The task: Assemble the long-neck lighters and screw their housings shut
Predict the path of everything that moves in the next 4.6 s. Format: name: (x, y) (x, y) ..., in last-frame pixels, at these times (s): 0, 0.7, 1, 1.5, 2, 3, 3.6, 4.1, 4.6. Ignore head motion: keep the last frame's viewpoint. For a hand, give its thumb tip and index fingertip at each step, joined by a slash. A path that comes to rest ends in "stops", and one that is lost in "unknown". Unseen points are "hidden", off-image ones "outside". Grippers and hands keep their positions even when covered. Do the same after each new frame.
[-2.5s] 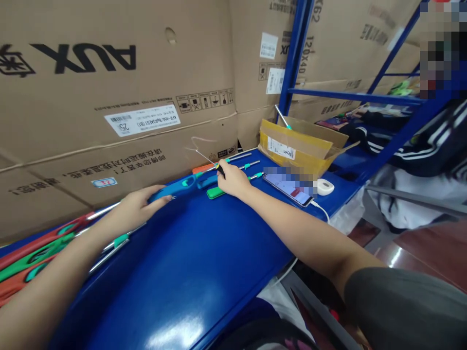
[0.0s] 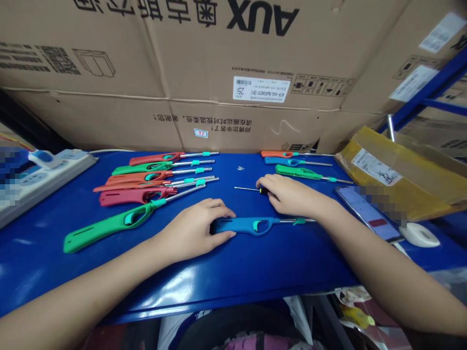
blue lighter housing body: (242, 226) (237, 207) (236, 206) (235, 206) (234, 207) (249, 238) (245, 236) stops
blue lighter housing cover half: hidden (241, 223) (241, 223) (241, 223) (241, 223) (243, 211) (245, 209) (237, 210) (237, 208)
black and yellow screwdriver: (261, 191) (270, 186) stops
teal plastic trigger: (257, 226) (251, 206) (250, 202) (256, 205) (257, 206) hidden (256, 212) (247, 211) (249, 218)
clear lighter gas tank: hidden (232, 220) (232, 220) (232, 220) (232, 220) (235, 206) (233, 207) (230, 209) (229, 210)
metal lighter neck with wires: (298, 221) (298, 209) (298, 204) (298, 197) (307, 205) hidden (278, 208) (310, 207) (302, 200)
left hand: (233, 232)/(237, 220) (230, 202)/(232, 202) (230, 201)/(233, 203) (230, 203)/(232, 202) (230, 202)/(233, 200) (228, 221)/(242, 229) (233, 215)/(237, 204) (232, 216)/(231, 207) (230, 214)/(227, 208)
right hand: (271, 193)/(259, 192) (258, 204)/(253, 200) (248, 209)/(258, 206) (252, 208)/(256, 204) (248, 209)/(250, 208) (251, 205)/(249, 205) (263, 216)/(260, 204) (252, 207)/(248, 201) (248, 217)/(251, 210)

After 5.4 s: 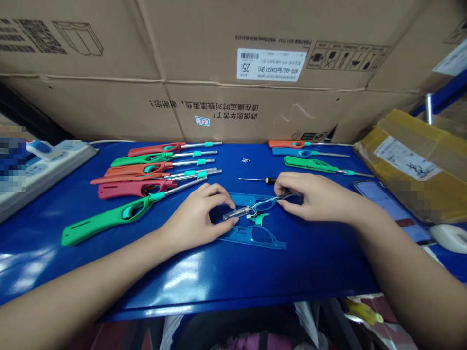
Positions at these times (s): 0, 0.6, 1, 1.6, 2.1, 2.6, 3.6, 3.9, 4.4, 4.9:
blue lighter housing body: (250, 237) (250, 237) (250, 237) (250, 237) (246, 233) (249, 230) (245, 235) (245, 235) (246, 234) (243, 219)
blue lighter housing cover half: (248, 200) (248, 200) (248, 200) (248, 200) (248, 200) (248, 200) (250, 190) (244, 189) stops
teal plastic trigger: (259, 219) (259, 219) (259, 219) (259, 219) (263, 216) (262, 211) (270, 196) stops
clear lighter gas tank: (235, 213) (234, 211) (232, 211) (224, 204) (237, 210) (240, 213) (240, 213) (234, 206) (236, 199) (236, 199)
metal lighter neck with wires: (287, 195) (321, 210) (324, 215) (278, 206) (285, 209) (283, 207) (281, 204) (275, 203) (265, 201) (291, 210)
left hand: (236, 218)/(236, 210) (233, 207)/(233, 207) (239, 216)/(239, 211) (233, 210)/(232, 206) (236, 234)/(234, 220) (244, 239)/(240, 226) (231, 203)/(239, 193) (230, 208)/(235, 204) (240, 245)/(241, 224) (233, 228)/(234, 216)
right hand: (284, 203)/(282, 201) (252, 217)/(249, 211) (252, 214)/(254, 213) (261, 209)/(265, 212) (267, 219)/(271, 211) (270, 208)/(270, 207) (275, 193)/(275, 195) (273, 203)/(271, 200) (264, 204)/(265, 206) (292, 212)/(289, 211)

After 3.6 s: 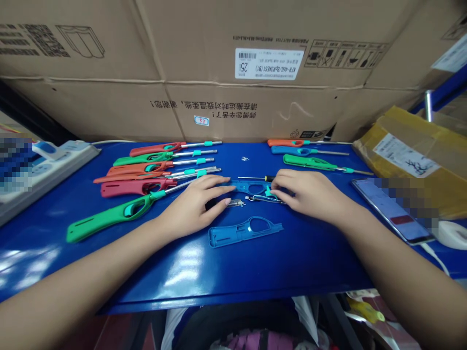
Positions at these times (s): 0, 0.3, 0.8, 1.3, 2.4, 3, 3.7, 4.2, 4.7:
blue lighter housing body: (244, 231) (244, 231) (245, 230) (242, 216) (244, 214) (246, 213) (239, 214) stops
metal lighter neck with wires: (279, 201) (274, 200) (263, 199) (289, 207) (292, 213) (284, 217) (264, 217) (260, 220) (268, 217)
left hand: (230, 201)/(238, 191) (229, 205)/(234, 202) (239, 241)/(240, 221) (232, 225)/(233, 213) (237, 224)/(244, 205) (234, 220)/(239, 214) (244, 220)/(250, 210) (243, 222)/(250, 214) (243, 220)/(247, 214)
right hand: (273, 190)/(274, 193) (271, 200)/(269, 198) (262, 202)/(264, 203) (290, 209)/(287, 208) (290, 217)/(290, 216) (280, 220)/(287, 214) (264, 220)/(264, 228) (258, 219)/(258, 232) (258, 222)/(252, 224)

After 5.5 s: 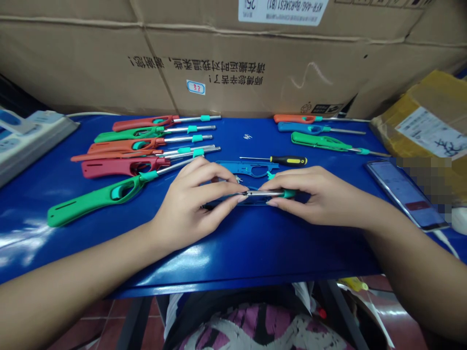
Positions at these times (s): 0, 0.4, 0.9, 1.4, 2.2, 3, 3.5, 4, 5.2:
blue lighter housing body: (235, 199) (233, 200) (233, 198) (231, 200) (236, 200) (237, 198) (232, 201) (243, 199) (244, 200)
metal lighter neck with wires: (276, 193) (274, 197) (278, 192) (271, 197) (271, 196) (268, 202) (269, 204) (290, 185) (278, 202)
left hand: (242, 197)/(248, 192) (246, 203)/(251, 195) (243, 196)/(247, 191) (246, 201)/(250, 195) (243, 198)/(246, 195) (246, 204)/(249, 201) (253, 207)/(260, 188) (242, 207)/(248, 180) (237, 207)/(243, 193)
right hand: (271, 203)/(260, 199) (266, 205)/(252, 202) (276, 203)/(265, 201) (266, 205)/(256, 198) (268, 201)/(261, 201) (266, 208)/(261, 206) (256, 208)/(269, 208) (275, 188)/(290, 189) (275, 204)/(285, 207)

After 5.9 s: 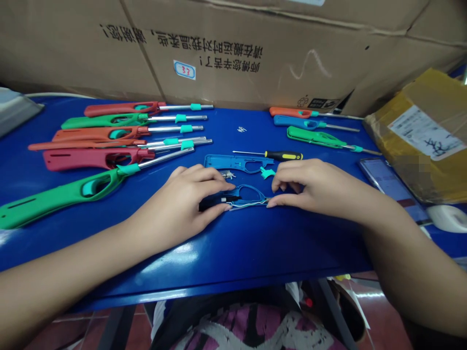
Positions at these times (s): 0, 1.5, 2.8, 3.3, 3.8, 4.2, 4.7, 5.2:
teal plastic trigger: (267, 173) (267, 173) (267, 173) (267, 173) (267, 175) (254, 184) (258, 177) (274, 173)
metal lighter neck with wires: (273, 199) (276, 199) (277, 201) (284, 197) stops
left hand: (230, 205)/(237, 190) (227, 203)/(228, 201) (231, 197)/(223, 198) (230, 200)/(222, 201) (229, 197)/(224, 197) stops
right hand: (268, 203)/(279, 197) (262, 206)/(262, 202) (268, 212)/(269, 212) (276, 188)/(262, 186) (275, 178)/(267, 171) (262, 184)/(259, 179) (261, 186)/(264, 179) (269, 165)/(275, 171)

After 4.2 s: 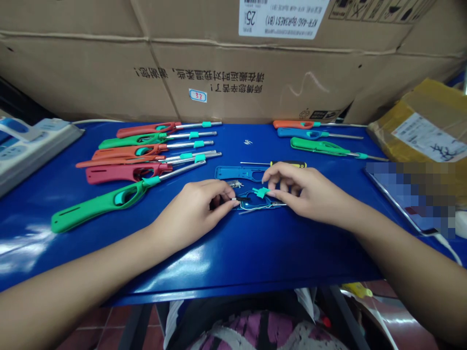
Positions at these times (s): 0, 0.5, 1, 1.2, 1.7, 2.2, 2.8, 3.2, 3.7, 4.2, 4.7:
teal plastic trigger: (260, 193) (264, 185) (279, 182) (281, 182) (275, 182) (274, 182) (271, 182) (271, 185) (259, 197) (251, 199) (251, 198)
right hand: (268, 192)/(265, 188) (268, 194)/(270, 187) (274, 174)/(280, 180) (272, 186)/(271, 188) (290, 183)/(285, 178) (279, 186)/(270, 179) (271, 183)/(276, 181) (281, 186)/(282, 192) (273, 198)/(273, 203) (265, 203)/(265, 207) (265, 201)/(265, 205)

